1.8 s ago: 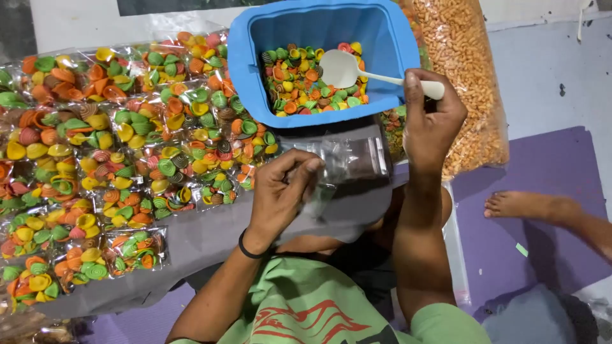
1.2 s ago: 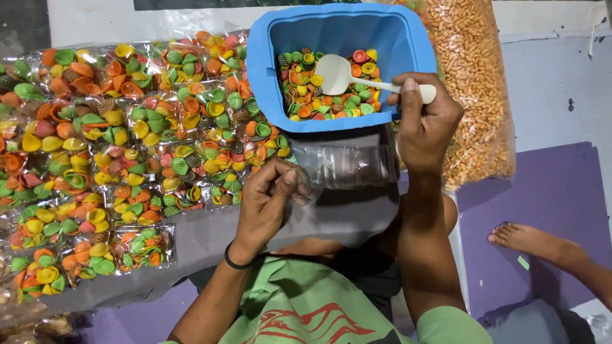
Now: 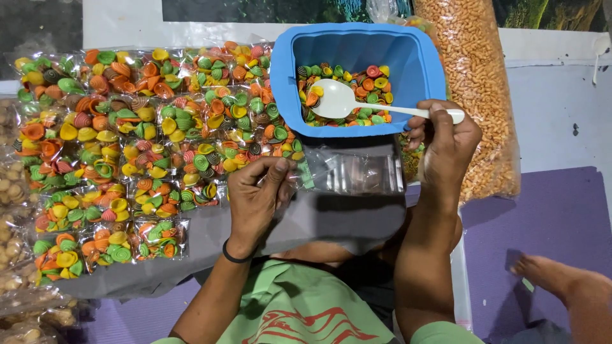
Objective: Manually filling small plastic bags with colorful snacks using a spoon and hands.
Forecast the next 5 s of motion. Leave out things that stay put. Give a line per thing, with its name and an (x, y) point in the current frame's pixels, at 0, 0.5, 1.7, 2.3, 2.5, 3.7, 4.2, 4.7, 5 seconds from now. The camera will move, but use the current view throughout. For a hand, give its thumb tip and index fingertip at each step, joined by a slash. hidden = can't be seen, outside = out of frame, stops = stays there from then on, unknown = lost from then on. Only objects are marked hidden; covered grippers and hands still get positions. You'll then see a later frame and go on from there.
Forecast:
white plastic spoon: (365, 105) (398, 118) (415, 96) (374, 109) (361, 109) (384, 133) (375, 87) (362, 104) (376, 100)
small clear plastic snack bag: (298, 177) (304, 166) (297, 181) (283, 182) (285, 182) (291, 181) (293, 182) (278, 175) (279, 177)
left hand: (282, 158)/(294, 167) (284, 154)/(294, 158) (307, 190)/(307, 159) (307, 187)/(295, 151) (308, 188)/(296, 151) (314, 190)/(308, 150) (313, 193)/(307, 164) (287, 170)/(293, 159) (305, 183)/(295, 151)
right hand: (437, 108)/(423, 106) (493, 119)/(481, 113) (488, 111)/(477, 105) (439, 100)/(424, 105) (429, 99)/(412, 105) (479, 133)/(467, 128) (436, 95)/(423, 95) (426, 98)/(413, 102) (446, 97)/(431, 99)

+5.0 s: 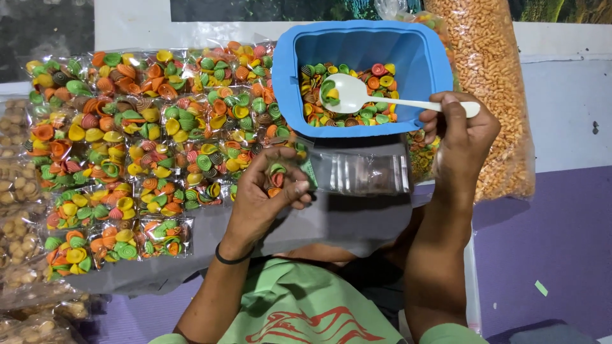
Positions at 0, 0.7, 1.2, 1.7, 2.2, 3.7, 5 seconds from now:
white plastic spoon: (378, 99) (380, 118) (401, 97) (381, 95) (376, 91) (386, 115) (360, 97)
small clear plastic snack bag: (278, 178) (286, 177) (294, 172) (287, 184) (290, 173) (298, 181) (296, 168)
left hand: (304, 184)/(295, 152) (311, 188)/(304, 150) (291, 166)/(300, 153) (274, 158)/(284, 134) (310, 179)/(304, 156) (309, 185)/(303, 146) (300, 171)/(289, 136)
right hand: (451, 95)/(435, 98) (479, 117)/(473, 113) (494, 115)/(480, 111) (444, 107)/(435, 104) (427, 104)/(421, 99) (483, 117)/(472, 113) (407, 96)/(395, 100)

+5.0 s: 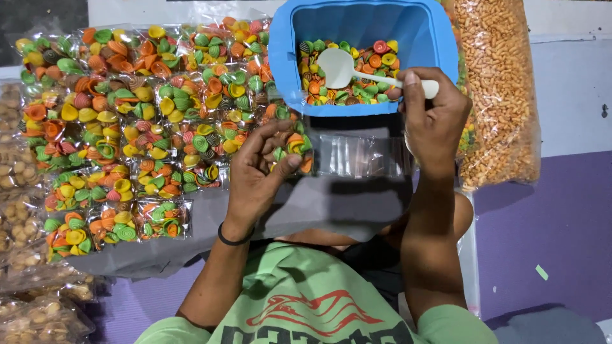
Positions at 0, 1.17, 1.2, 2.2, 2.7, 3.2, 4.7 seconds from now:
white plastic spoon: (361, 75) (387, 87) (384, 90) (397, 80) stops
small clear plastic snack bag: (294, 152) (294, 161) (293, 161) (306, 177) (317, 176) (320, 168) (305, 173)
left hand: (298, 155)/(286, 119) (313, 180)/(301, 127) (313, 180)/(301, 127) (316, 163)/(310, 142) (312, 162)/(307, 155) (314, 166)/(304, 145) (288, 162)/(299, 164)
right hand: (411, 74)/(398, 79) (492, 100)/(477, 93) (489, 103)/(475, 96) (313, 175)/(320, 157) (330, 166)/(339, 169) (343, 148)/(342, 146) (326, 165)/(319, 165)

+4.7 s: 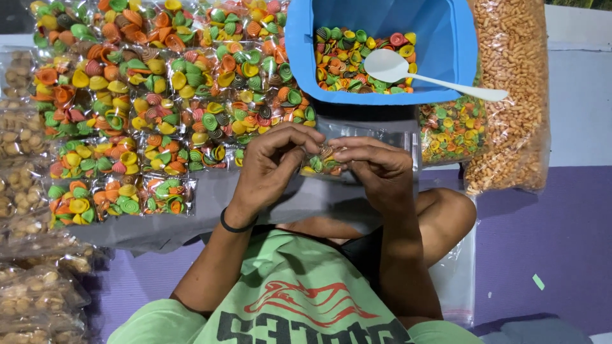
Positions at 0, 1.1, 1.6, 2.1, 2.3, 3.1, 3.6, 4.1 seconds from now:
small clear plastic snack bag: (323, 162) (280, 186) (222, 202) (226, 198) (229, 196) (220, 187) stops
small clear plastic snack bag: hidden hidden hidden hidden hidden hidden (449, 180) (364, 207)
left hand: (306, 150)/(317, 153) (270, 207)/(259, 185) (215, 214)/(220, 209) (223, 207)/(216, 195) (229, 208)/(217, 196) (373, 205)/(375, 194) (388, 215)/(380, 160) (371, 185)/(373, 178)
right hand: (343, 156)/(336, 156) (295, 191)/(304, 169) (306, 209)/(311, 194) (350, 195)/(360, 188) (408, 172)/(424, 163) (433, 152)/(436, 154) (464, 179)/(474, 164) (504, 122)/(532, 100)

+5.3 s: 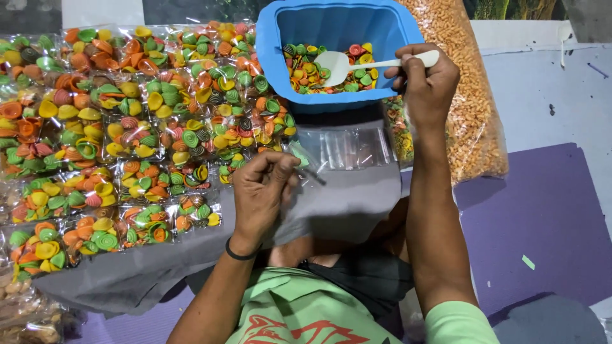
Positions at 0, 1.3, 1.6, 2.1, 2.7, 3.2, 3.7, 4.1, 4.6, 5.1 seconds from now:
white plastic spoon: (359, 67) (365, 57) (354, 62) (343, 69) (374, 68) (377, 105) (376, 115) (367, 128) (384, 118) (381, 118)
small clear plastic snack bag: (304, 180) (289, 172) (289, 164) (288, 160) (289, 159) (292, 165) (295, 171) (296, 178) (300, 181) (302, 184)
left hand: (292, 163)/(297, 162) (280, 161)/(276, 149) (275, 156)/(281, 151) (279, 158)/(277, 151) (277, 150)/(273, 134) (285, 154)/(278, 136) (283, 155)/(282, 138) (293, 166)/(291, 144) (288, 165)/(302, 150) (301, 175)/(305, 149)
right hand: (408, 60)/(399, 53) (407, 58)/(397, 56) (398, 54)/(389, 49) (396, 59)/(386, 55) (437, 63)/(428, 62) (458, 88)/(448, 84) (458, 95)/(444, 87) (442, 97)/(429, 93) (463, 76)/(447, 77) (448, 70)/(436, 72)

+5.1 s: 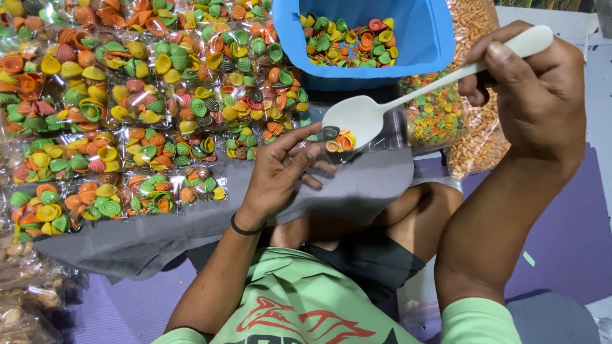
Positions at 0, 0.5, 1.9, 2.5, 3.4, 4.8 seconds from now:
white plastic spoon: (404, 99) (395, 91) (404, 52) (396, 97) (373, 50) (386, 108)
small clear plastic snack bag: (316, 162) (314, 155) (308, 150) (309, 151) (305, 152) (305, 157)
left hand: (316, 153)/(322, 126) (323, 165)/(316, 126) (317, 154)/(308, 112) (294, 139)/(312, 111) (291, 130)/(313, 122) (282, 129)/(310, 119)
right hand: (494, 49)/(478, 51) (489, 63)/(472, 57) (484, 43)/(476, 43) (499, 100)/(481, 91) (441, 44)/(429, 41) (479, 103)/(465, 97)

